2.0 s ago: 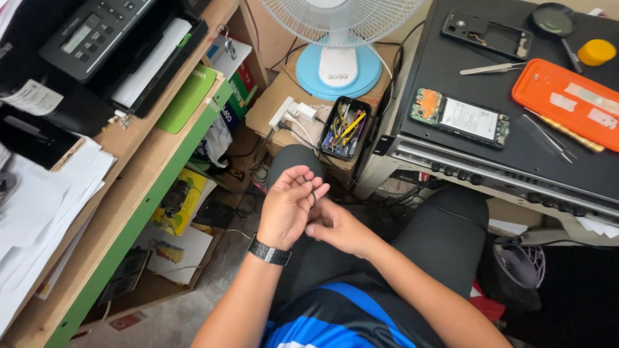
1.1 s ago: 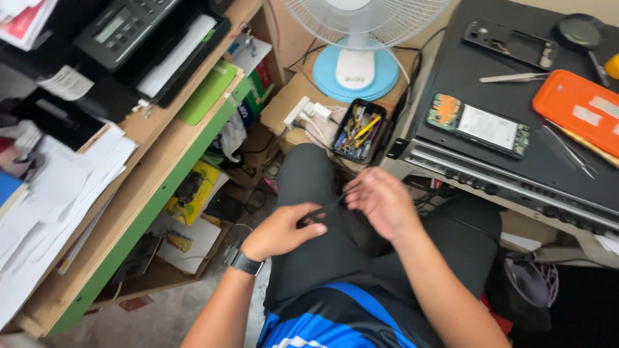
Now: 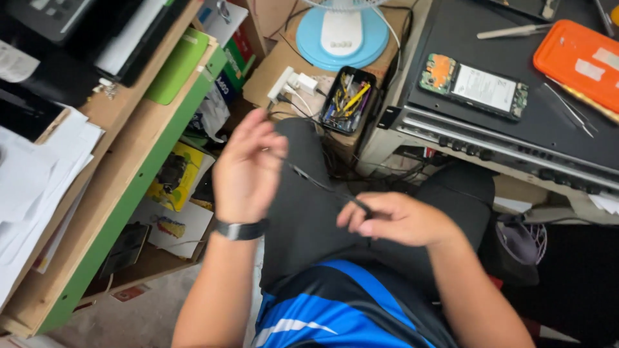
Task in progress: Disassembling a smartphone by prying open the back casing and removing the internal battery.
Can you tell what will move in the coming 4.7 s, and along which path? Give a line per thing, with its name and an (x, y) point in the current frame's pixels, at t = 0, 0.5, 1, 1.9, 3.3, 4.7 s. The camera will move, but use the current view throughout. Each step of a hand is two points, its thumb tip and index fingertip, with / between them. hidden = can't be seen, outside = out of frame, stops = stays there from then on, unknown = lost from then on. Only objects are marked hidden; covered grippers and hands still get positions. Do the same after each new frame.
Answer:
straight metal tweezers: (571, 109) (571, 109) (571, 109) (571, 109) (568, 96) (564, 111)
thin black cable: (324, 187) (309, 208) (300, 202) (467, 153) hidden hidden
left hand: (261, 134)/(261, 114) (229, 218)/(233, 216) (282, 192)/(280, 181) (439, 125)/(449, 108) (473, 110)/(508, 43) (513, 116)/(541, 63)
right hand: (354, 232)/(353, 233) (351, 205)/(343, 201) (320, 198)/(312, 191) (491, 142)/(485, 132) (583, 95)/(568, 83) (593, 112)/(592, 101)

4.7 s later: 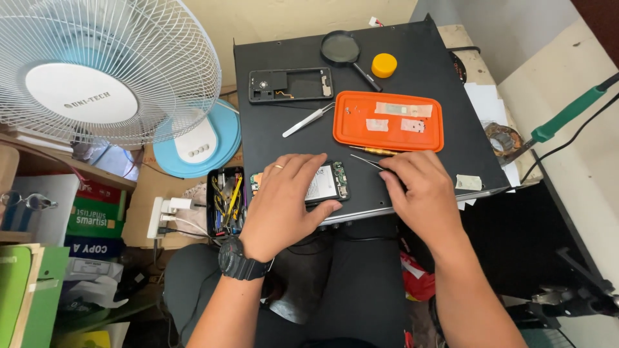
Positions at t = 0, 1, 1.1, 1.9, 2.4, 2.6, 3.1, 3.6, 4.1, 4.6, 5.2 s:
straight metal tweezers: (375, 165) (385, 191) (379, 193) (387, 176) (399, 154) (392, 156) (390, 171) (384, 181) (388, 172) (388, 160) (390, 161)
left hand: (331, 206)/(325, 157) (337, 201)/(329, 148) (336, 200)/(326, 145) (334, 202)/(327, 146) (335, 203)/(339, 152) (336, 202)/(338, 151) (338, 203)/(338, 153) stops
right hand: (387, 170)/(381, 164) (370, 193)/(378, 185) (364, 193)/(370, 186) (376, 180)/(382, 165) (393, 156)/(395, 148) (377, 163)/(390, 149) (373, 170)/(382, 162) (368, 173)/(375, 173) (369, 169)/(376, 164) (369, 165)/(377, 155) (372, 168)/(378, 157)

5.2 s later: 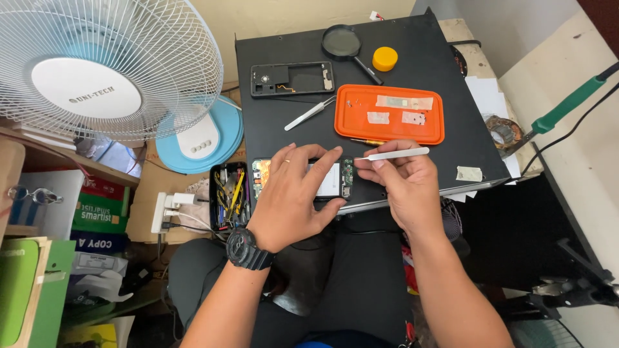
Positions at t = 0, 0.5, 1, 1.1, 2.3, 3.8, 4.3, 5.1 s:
opened smartphone with white battery: (304, 179) (303, 180) (303, 181) (302, 182) (277, 151) (283, 153) stops
straight metal tweezers: (393, 155) (411, 147) (366, 159) (366, 157) (362, 157) (349, 202) (348, 199) (323, 207)
left hand: (337, 199)/(342, 149) (336, 198)/(341, 148) (335, 201)/(341, 151) (335, 201)/(342, 152) (280, 157)/(279, 135) (291, 162)/(286, 137) stops
right hand: (375, 161)/(381, 150) (400, 161)/(397, 137) (352, 164)/(341, 155) (349, 165)/(338, 156) (366, 166)/(351, 165) (329, 202)/(341, 200) (328, 201)/(338, 198) (320, 212)/(322, 213)

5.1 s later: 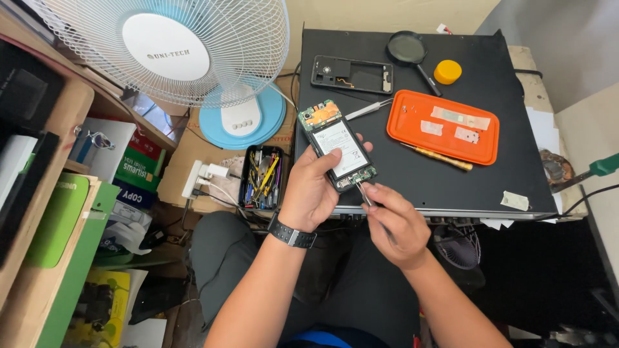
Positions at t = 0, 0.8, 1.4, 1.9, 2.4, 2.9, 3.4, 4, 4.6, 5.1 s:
opened smartphone with white battery: (337, 145) (335, 137) (335, 135) (333, 136) (335, 135) (334, 136) (318, 134) (324, 136) (332, 132) (343, 130)
straight metal tweezers: (368, 201) (381, 205) (383, 204) (392, 202) (397, 191) (400, 193) (422, 188) (445, 181) (430, 176) (433, 179)
small green circuit board: (365, 175) (365, 175) (367, 165) (367, 164) (369, 164) (369, 165) (395, 171) (390, 174) stops
left hand: (343, 151)/(342, 131) (352, 182)/(343, 125) (357, 183)/(345, 127) (360, 179)/(343, 127) (360, 180)/(344, 128) (357, 178)/(344, 129) (333, 156)/(320, 119) (317, 142)/(327, 122) (323, 144)/(334, 128) (333, 146)/(343, 146)
right hand: (363, 205)/(367, 207) (370, 198)/(376, 200) (370, 194)/(378, 197) (374, 195)/(387, 196) (387, 186)/(386, 184) (385, 185)/(387, 189) (409, 181)/(408, 186) (432, 178)/(435, 174) (437, 181)/(430, 174) (358, 170)/(356, 130)

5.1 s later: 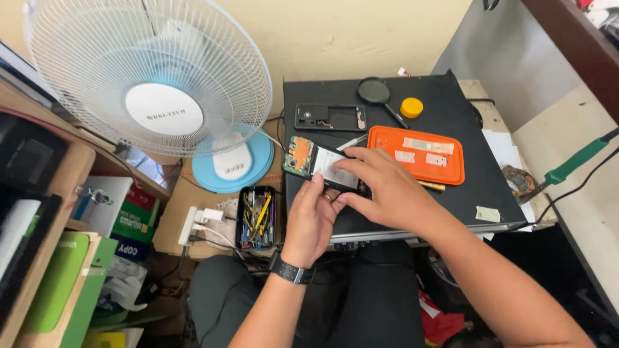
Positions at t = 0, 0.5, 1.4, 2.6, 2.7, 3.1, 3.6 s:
opened smartphone with white battery: (326, 165) (335, 124) (330, 111) (318, 135) (328, 104) (328, 87) (336, 94)
black phone back frame: (331, 118) (331, 118) (331, 118) (302, 178) (306, 181) (313, 192) (312, 190)
left hand: (319, 180)/(328, 179) (327, 184)/(330, 162) (351, 197)/(359, 184) (244, 167)/(294, 158) (248, 169)/(298, 152) (258, 177)/(306, 157) (260, 175)/(307, 157)
right hand: (343, 200)/(337, 165) (354, 149)/(336, 117) (346, 128)/(332, 104) (337, 161)/(333, 126) (341, 132)/(341, 103) (332, 104)/(338, 90) (340, 110)/(342, 99)

